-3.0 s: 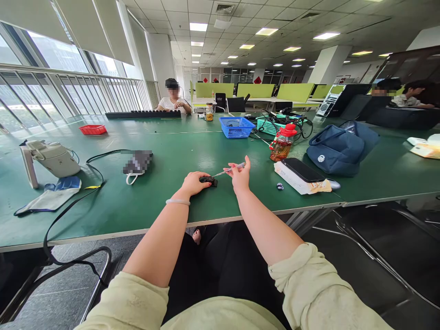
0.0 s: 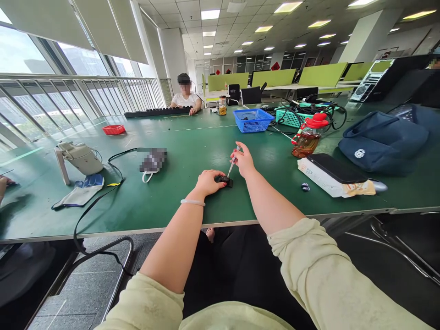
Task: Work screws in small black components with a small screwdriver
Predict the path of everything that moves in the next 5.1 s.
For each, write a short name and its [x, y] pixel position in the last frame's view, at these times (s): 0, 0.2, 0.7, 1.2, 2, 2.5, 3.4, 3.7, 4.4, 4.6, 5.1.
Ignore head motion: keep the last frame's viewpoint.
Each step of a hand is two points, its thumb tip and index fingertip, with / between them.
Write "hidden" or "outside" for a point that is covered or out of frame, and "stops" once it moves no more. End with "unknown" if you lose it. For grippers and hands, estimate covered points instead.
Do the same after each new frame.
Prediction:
small clear-handled screwdriver: [233, 162] [234, 163] [235, 162] [235, 165] [235, 166] [235, 164] [236, 160] [225, 158] [227, 158] [227, 160] [218, 162]
right hand: [232, 150]/[234, 142] [236, 150]/[238, 143] [236, 149]/[238, 143] [235, 154]/[239, 153] [237, 156]/[242, 157] unknown

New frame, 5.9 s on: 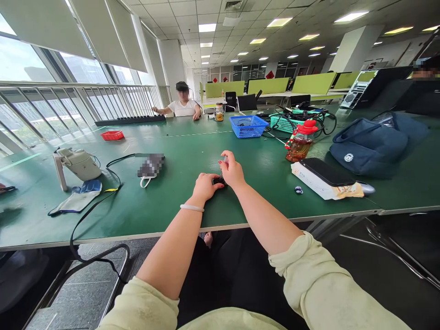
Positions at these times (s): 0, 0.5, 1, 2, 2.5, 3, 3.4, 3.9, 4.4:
small black plastic component: [219, 182] [217, 180] [217, 177] [217, 179] [186, 195] [133, 192] stops
left hand: [223, 185]/[221, 178] [222, 183]/[221, 176] [218, 178]/[218, 173] [223, 181]/[222, 178] [187, 195]/[188, 191] [133, 191]/[131, 188] [124, 193]/[122, 186] [124, 188]/[133, 182] [124, 193]/[136, 184]
right hand: [221, 161]/[220, 157] [220, 162]/[218, 158] [227, 159]/[227, 154] [226, 161]/[222, 151] [230, 161]/[227, 149] [228, 161]/[224, 150] stops

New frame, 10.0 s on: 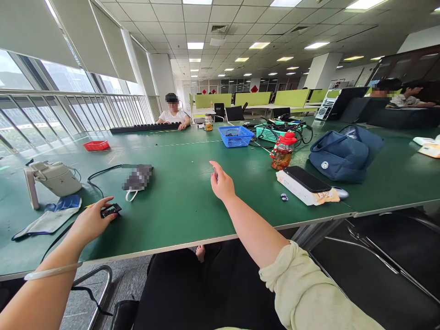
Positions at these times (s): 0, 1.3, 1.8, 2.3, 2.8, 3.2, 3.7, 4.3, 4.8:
small clear-handled screwdriver: [214, 172] [217, 165] [218, 164] [212, 163] [210, 167] [211, 164] [211, 167] [214, 167] [216, 172]
small black plastic component: [111, 211] [203, 183] [205, 180] stops
left hand: [115, 211]/[112, 198] [204, 184]/[207, 180] [206, 183]/[207, 175] [206, 181]/[209, 177] stops
right hand: [214, 175]/[210, 163] [212, 165]/[212, 157] [214, 166]/[213, 156] [215, 165]/[214, 156] [211, 168]/[209, 162] [214, 166]/[210, 158] [211, 169]/[207, 160] [211, 166]/[213, 170] [209, 170]/[217, 174]

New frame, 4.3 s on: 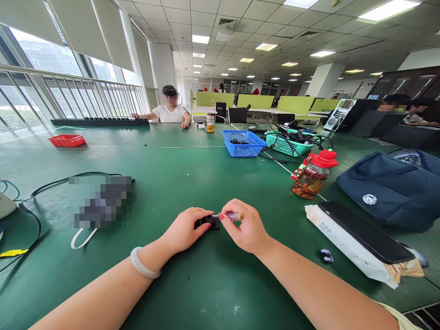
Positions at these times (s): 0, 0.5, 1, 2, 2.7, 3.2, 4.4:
small clear-handled screwdriver: [228, 215] [231, 226] [234, 220] [237, 215] [239, 208] [235, 211] [238, 208]
right hand: [223, 213]/[225, 220] [219, 221]/[234, 230] [225, 209]/[238, 224] [229, 201]/[242, 218] [239, 191]/[244, 208] [233, 195]/[239, 210] [238, 194]/[244, 205]

